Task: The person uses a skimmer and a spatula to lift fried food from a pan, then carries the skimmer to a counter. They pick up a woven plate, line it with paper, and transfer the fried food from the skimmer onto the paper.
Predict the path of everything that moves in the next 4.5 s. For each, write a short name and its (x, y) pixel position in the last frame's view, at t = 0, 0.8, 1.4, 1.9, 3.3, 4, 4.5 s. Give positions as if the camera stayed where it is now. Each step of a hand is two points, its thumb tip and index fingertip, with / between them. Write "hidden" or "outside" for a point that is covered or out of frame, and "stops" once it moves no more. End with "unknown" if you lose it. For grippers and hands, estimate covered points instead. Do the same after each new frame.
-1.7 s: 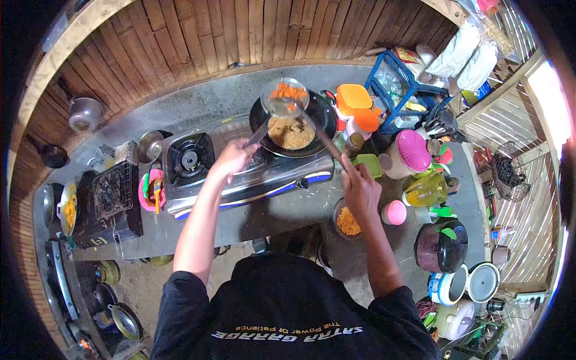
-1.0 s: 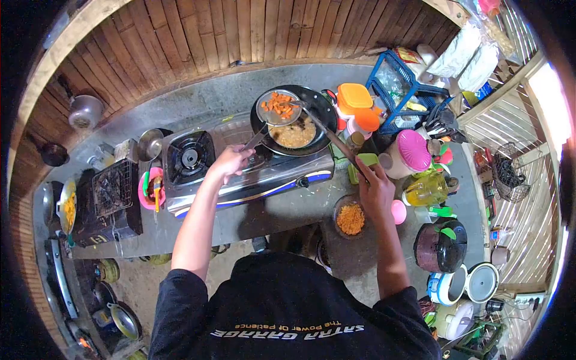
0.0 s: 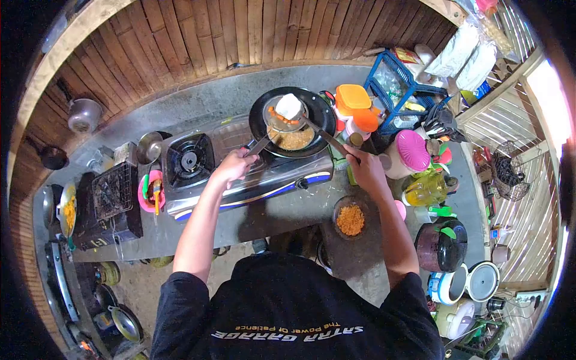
metal spatula with long dark handle: (317, 130) (314, 124) (315, 129) (311, 122) (324, 119) (327, 125) (326, 119)
batch of orange fried food pieces: (283, 117) (268, 106) (275, 100) (297, 108) (288, 112) (285, 110) (287, 101)
right hand: (349, 155)/(347, 146) (352, 147)/(350, 138) (349, 147)/(346, 139) (342, 141)/(340, 133) (349, 158)/(348, 141) (354, 168)/(353, 151) (352, 164)/(355, 146)

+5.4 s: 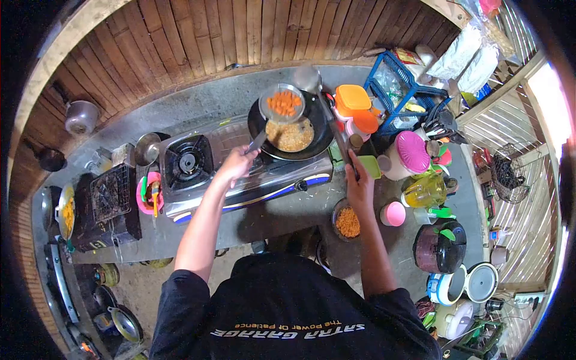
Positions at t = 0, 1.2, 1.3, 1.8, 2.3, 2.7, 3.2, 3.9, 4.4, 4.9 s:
small round mesh strainer with metal handle: (279, 109) (282, 118) (286, 118) (278, 111) (280, 106) (280, 110) (285, 107) (282, 112) (284, 119) (286, 104)
metal spatula with long dark handle: (330, 119) (326, 122) (326, 123) (322, 119) (320, 129) (325, 119) (322, 123) (329, 125) (319, 133) (325, 124)
batch of orange fried food pieces: (284, 103) (287, 112) (292, 113) (284, 107) (284, 96) (285, 102) (287, 102) (285, 104) (292, 110) (290, 96)
right hand: (348, 166)/(350, 153) (346, 169)/(347, 152) (345, 166)/(347, 150) (358, 168)/(355, 149) (354, 174)/(350, 156) (355, 166)/(353, 148) (350, 168)/(350, 151) (361, 170)/(359, 152) (360, 169)/(345, 152) (355, 169)/(351, 153)

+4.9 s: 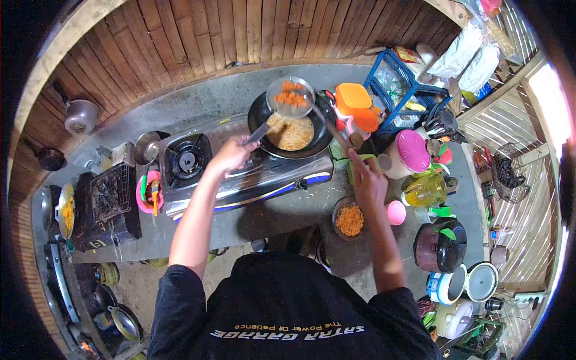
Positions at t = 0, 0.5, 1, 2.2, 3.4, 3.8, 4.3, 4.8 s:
small round mesh strainer with metal handle: (286, 103) (291, 79) (290, 77) (269, 104) (270, 115) (283, 117) (221, 154) (118, 301)
metal spatula with long dark handle: (326, 122) (336, 108) (336, 106) (322, 128) (311, 139) (314, 146) stops
batch of orange fried food pieces: (290, 94) (295, 68) (294, 66) (273, 96) (271, 106) (285, 106) (217, 141) (109, 297)
left hand: (257, 143)/(258, 144) (257, 131)/(260, 133) (255, 136)/(258, 138) (246, 152)/(249, 154) (256, 168)/(259, 169) (273, 178)/(277, 177) (241, 227)/(244, 218) (174, 334)/(174, 327)
right hand: (356, 168)/(352, 152) (364, 168)/(360, 148) (362, 168)/(360, 147) (346, 153)/(347, 146) (331, 174)/(336, 158) (288, 169)/(286, 164) (238, 221)/(233, 207) (164, 326)/(157, 317)

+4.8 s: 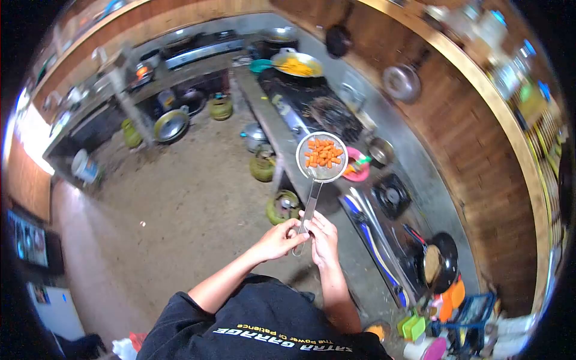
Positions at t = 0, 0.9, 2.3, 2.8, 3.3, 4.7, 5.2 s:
small round mesh strainer with metal handle: (321, 165) (161, 97) (145, 53) stops
batch of orange fried food pieces: (323, 154) (160, 92) (144, 51) stops
orange plastic ladle: (141, 72) (141, 72) (141, 72) (141, 72) (140, 69) (135, 60) (136, 58)
left hand: (307, 236)/(303, 231) (173, 132)/(176, 133) (130, 73)/(130, 76) (133, 74)/(131, 77) (141, 75)/(137, 77) (131, 78)/(132, 76) (136, 77)/(135, 73)
right hand: (308, 222)/(307, 210) (170, 121)/(169, 119) (150, 59)/(150, 60) stops

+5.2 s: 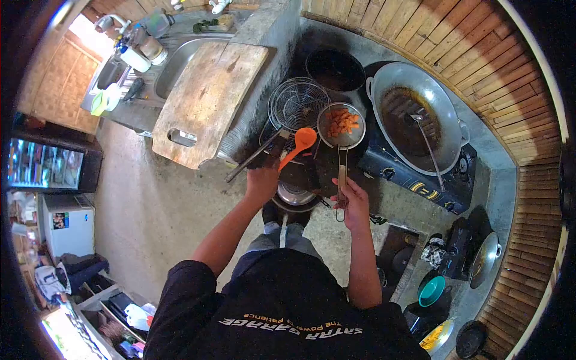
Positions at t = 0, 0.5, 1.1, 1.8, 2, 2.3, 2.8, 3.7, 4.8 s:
small round mesh strainer with metal handle: (341, 133) (340, 134) (341, 136) (338, 137) (338, 136) (339, 134) (339, 127) (325, 100) (329, 93)
batch of orange fried food pieces: (342, 122) (340, 124) (341, 126) (339, 127) (340, 127) (340, 124) (340, 117) (309, 103) (303, 108)
left hand: (277, 172)/(279, 153) (280, 172)/(273, 163) (281, 164)/(273, 169) (278, 162)/(273, 164) (276, 159)/(269, 163) (272, 156)/(262, 155) (272, 157)/(260, 157) (281, 162)/(282, 156) (281, 165)/(279, 158)
right hand: (344, 185)/(340, 177) (343, 183)/(339, 176) (344, 185)/(341, 177) (342, 186)/(339, 178) (342, 186)/(339, 177) (343, 185)/(340, 175) (344, 178)/(341, 169) (349, 150)/(350, 137) (351, 152)/(354, 138)

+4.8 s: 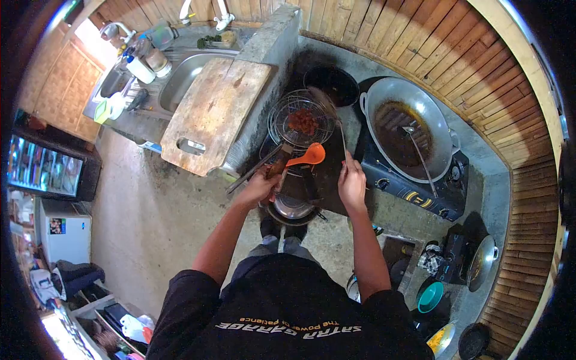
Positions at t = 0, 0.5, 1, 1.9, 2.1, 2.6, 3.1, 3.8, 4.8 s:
small round mesh strainer with metal handle: (326, 108) (326, 102) (325, 104) (336, 113) (341, 115) (351, 143) (314, 136) (310, 134) (359, 196)
batch of orange fried food pieces: (302, 122) (300, 112) (298, 114) (294, 111) (293, 109) (297, 97) (295, 107) (296, 113) (321, 132)
large wire spider skimmer with wooden handle: (299, 125) (298, 117) (297, 118) (295, 116) (295, 114) (299, 103) (297, 111) (297, 117) (318, 135)
left hand: (282, 175)/(280, 170) (280, 176)/(277, 167) (278, 176)/(274, 171) (276, 172)/(274, 167) (277, 170)/(274, 165) (279, 165)/(277, 161) (285, 178)/(279, 171) (290, 185)/(281, 176) (283, 212)/(281, 202)
right hand: (347, 163)/(349, 149) (346, 164)/(348, 149) (343, 166)/(346, 151) (345, 171)/(346, 161) (347, 172)/(347, 162) (349, 196)/(350, 188) (322, 184)/(320, 176) (307, 177)/(305, 174) (338, 256)/(342, 247)

